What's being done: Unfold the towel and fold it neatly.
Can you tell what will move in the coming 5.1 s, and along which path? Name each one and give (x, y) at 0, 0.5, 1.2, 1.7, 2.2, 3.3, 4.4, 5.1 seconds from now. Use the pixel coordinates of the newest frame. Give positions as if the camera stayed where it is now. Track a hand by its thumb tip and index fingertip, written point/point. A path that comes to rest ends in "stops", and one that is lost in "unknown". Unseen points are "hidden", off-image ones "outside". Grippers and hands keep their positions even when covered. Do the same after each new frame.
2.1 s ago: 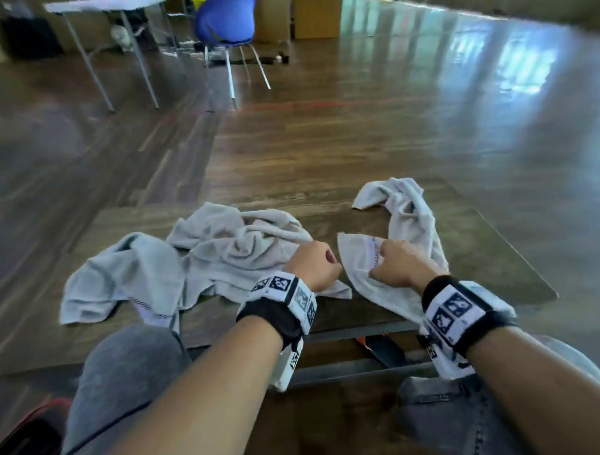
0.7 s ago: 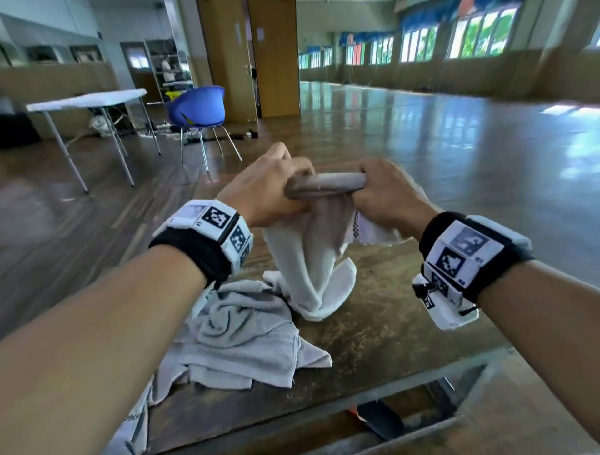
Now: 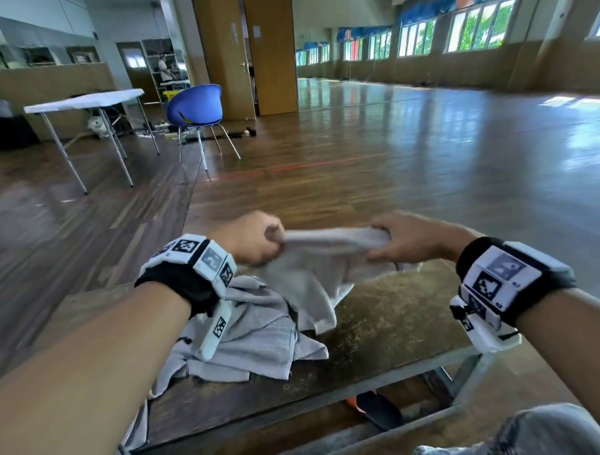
grey towel with checkered stripe: (321, 267) (330, 303) (313, 248) (293, 205) (296, 218) (353, 292) (350, 316) (353, 307)
left hand: (276, 246)/(279, 246) (283, 279)/(273, 293) (308, 223)/(301, 232) (251, 192)/(255, 188) (259, 202)/(266, 208) (285, 274)/(263, 290) (300, 252)/(294, 257) (292, 262)/(294, 260)
right hand: (362, 255)/(373, 247) (394, 276)/(387, 286) (329, 233)/(326, 238) (345, 190)/(350, 202) (347, 197)/(339, 202) (426, 270)/(434, 291) (392, 255)/(397, 258) (380, 251)/(384, 250)

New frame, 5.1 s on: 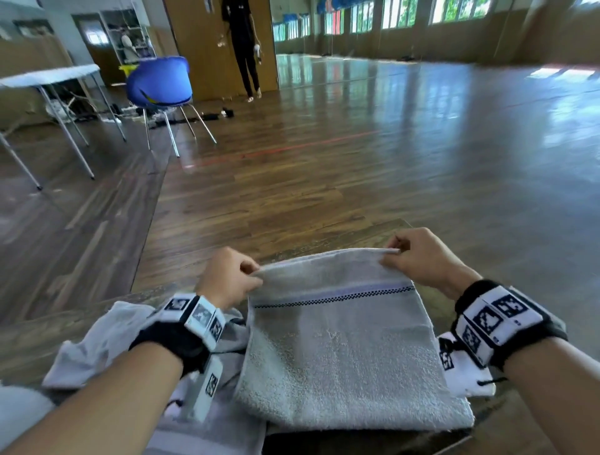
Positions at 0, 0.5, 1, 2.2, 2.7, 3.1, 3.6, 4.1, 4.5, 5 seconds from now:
grey towel with checkered stripe: (347, 342) (358, 378) (389, 375) (402, 385) (396, 382) (381, 357) (362, 363) (357, 302) (388, 225) (385, 375)
left hand: (262, 282)/(265, 279) (312, 294)/(320, 293) (386, 286)/(380, 291) (417, 307)/(388, 299) (408, 298)/(380, 310) (338, 316)/(328, 323) (263, 316)/(277, 308) (232, 212)/(245, 213) (245, 180)/(256, 182) (270, 360)/(271, 380)
right hand: (380, 261)/(386, 261) (372, 314)/(367, 317) (400, 298)/(415, 290) (394, 290)/(395, 287) (388, 286)/(385, 282) (430, 264)/(433, 264) (446, 284)/(450, 285) (463, 195)/(470, 195) (550, 170)/(562, 169) (505, 384)/(507, 393)

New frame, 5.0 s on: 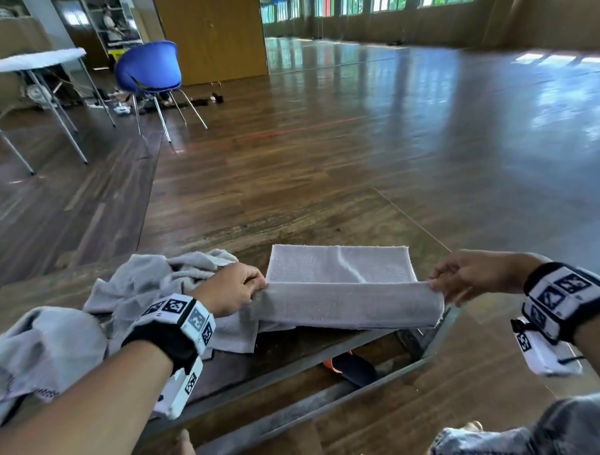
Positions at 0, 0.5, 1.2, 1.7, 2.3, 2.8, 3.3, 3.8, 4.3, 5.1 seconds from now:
grey towel with checkered stripe: (345, 286) (343, 274) (339, 282) (332, 277) (336, 254) (336, 256) (340, 255) (336, 256) (342, 281) (345, 281)
left hand: (261, 281)/(263, 292) (274, 239)/(273, 248) (273, 263)/(267, 267) (262, 254)/(263, 253) (272, 276)/(269, 272) (272, 267)/(261, 278) (264, 264)/(256, 278) (295, 287)/(309, 273) (317, 290)/(302, 304) (341, 279)/(333, 254)
right hand: (427, 288)/(430, 295) (401, 248)/(406, 252) (388, 255)/(393, 251) (391, 242)/(390, 245) (428, 274)/(418, 266) (403, 257)/(415, 269) (419, 254)/(426, 264) (381, 269)/(378, 260) (371, 278)/(396, 291) (348, 283)/(342, 255)

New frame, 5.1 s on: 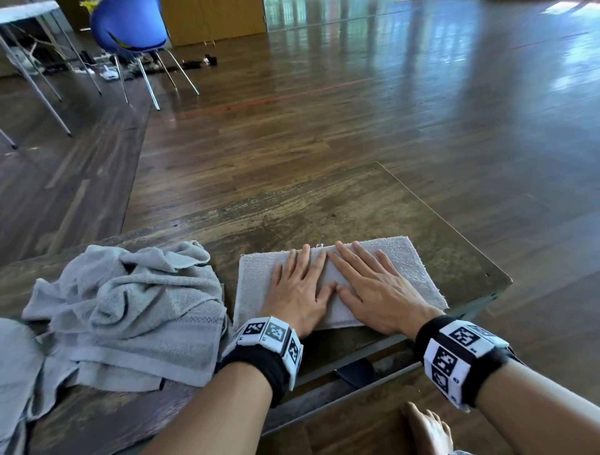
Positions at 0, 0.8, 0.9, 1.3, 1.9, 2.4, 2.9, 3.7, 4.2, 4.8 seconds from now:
grey towel with checkered stripe: (336, 281) (330, 284) (330, 285) (326, 285) (324, 275) (327, 272) (315, 284) (314, 303) (313, 299) (316, 291)
left hand: (331, 280)/(323, 248) (310, 315)/(285, 258) (308, 317)/(280, 259) (303, 319)/(273, 261) (310, 307)/(266, 263) (268, 298)/(270, 300) (258, 325)/(277, 305) (292, 318)/(274, 328) (279, 297)/(266, 307) (283, 278)/(268, 285)
right hand: (339, 286)/(332, 249) (363, 279)/(380, 239) (365, 279)/(383, 239) (365, 277)/(387, 239) (355, 285)/(351, 260) (366, 299)/(356, 259) (332, 383)/(315, 305) (326, 282)/(342, 309) (340, 271)/(355, 293) (345, 256)/(351, 279)

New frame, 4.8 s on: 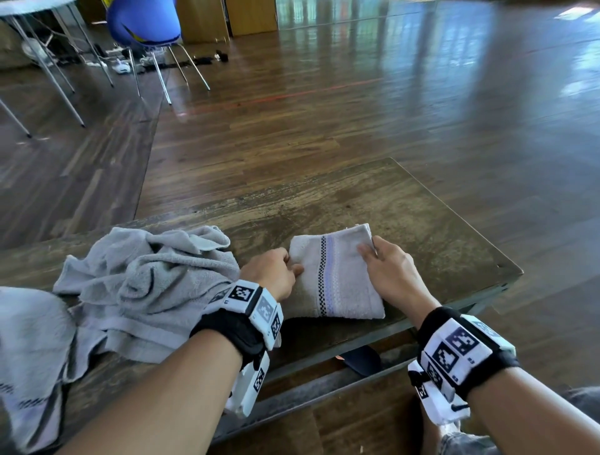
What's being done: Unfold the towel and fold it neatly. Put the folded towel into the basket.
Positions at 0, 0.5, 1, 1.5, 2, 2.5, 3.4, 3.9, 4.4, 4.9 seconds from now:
grey towel with checkered stripe: (334, 275) (329, 279) (324, 275) (321, 274) (318, 272) (323, 276) (327, 281) (325, 282) (321, 281) (265, 228)
left hand: (302, 262)/(287, 268) (290, 280)/(284, 279) (336, 277)/(330, 278) (373, 292)/(361, 291) (374, 300)/(370, 296) (333, 279)/(325, 243) (318, 265)/(299, 238) (313, 265)/(293, 239) (295, 262)/(272, 261) (242, 195)/(230, 195)
right hand: (363, 243)/(368, 264) (363, 246)/(360, 229) (378, 280)/(364, 283) (378, 297)/(363, 292) (365, 278)/(351, 277) (326, 271)/(320, 246) (341, 279)/(362, 245) (340, 281)/(364, 245) (339, 280)/(362, 245) (277, 207)/(308, 212)

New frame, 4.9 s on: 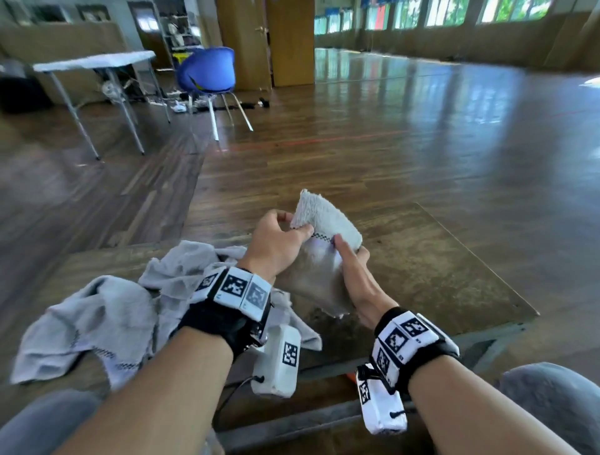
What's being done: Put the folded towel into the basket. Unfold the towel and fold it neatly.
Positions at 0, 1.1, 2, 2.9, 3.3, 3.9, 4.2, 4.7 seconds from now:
grey towel with checkered stripe: (321, 249) outside outside outside outside hidden hidden hidden
grey towel with checkered stripe: (197, 277) (197, 277) (197, 277) (197, 277) (197, 277) (197, 277) (241, 295) (261, 266)
left hand: (310, 222)/(299, 221) outside outside outside outside (171, 270)/(166, 285) (225, 276)/(214, 281) (242, 170)/(237, 176)
right hand: (334, 233)/(352, 241) outside outside outside outside (238, 253)/(249, 265) (255, 294)/(271, 281) (274, 225)/(274, 228)

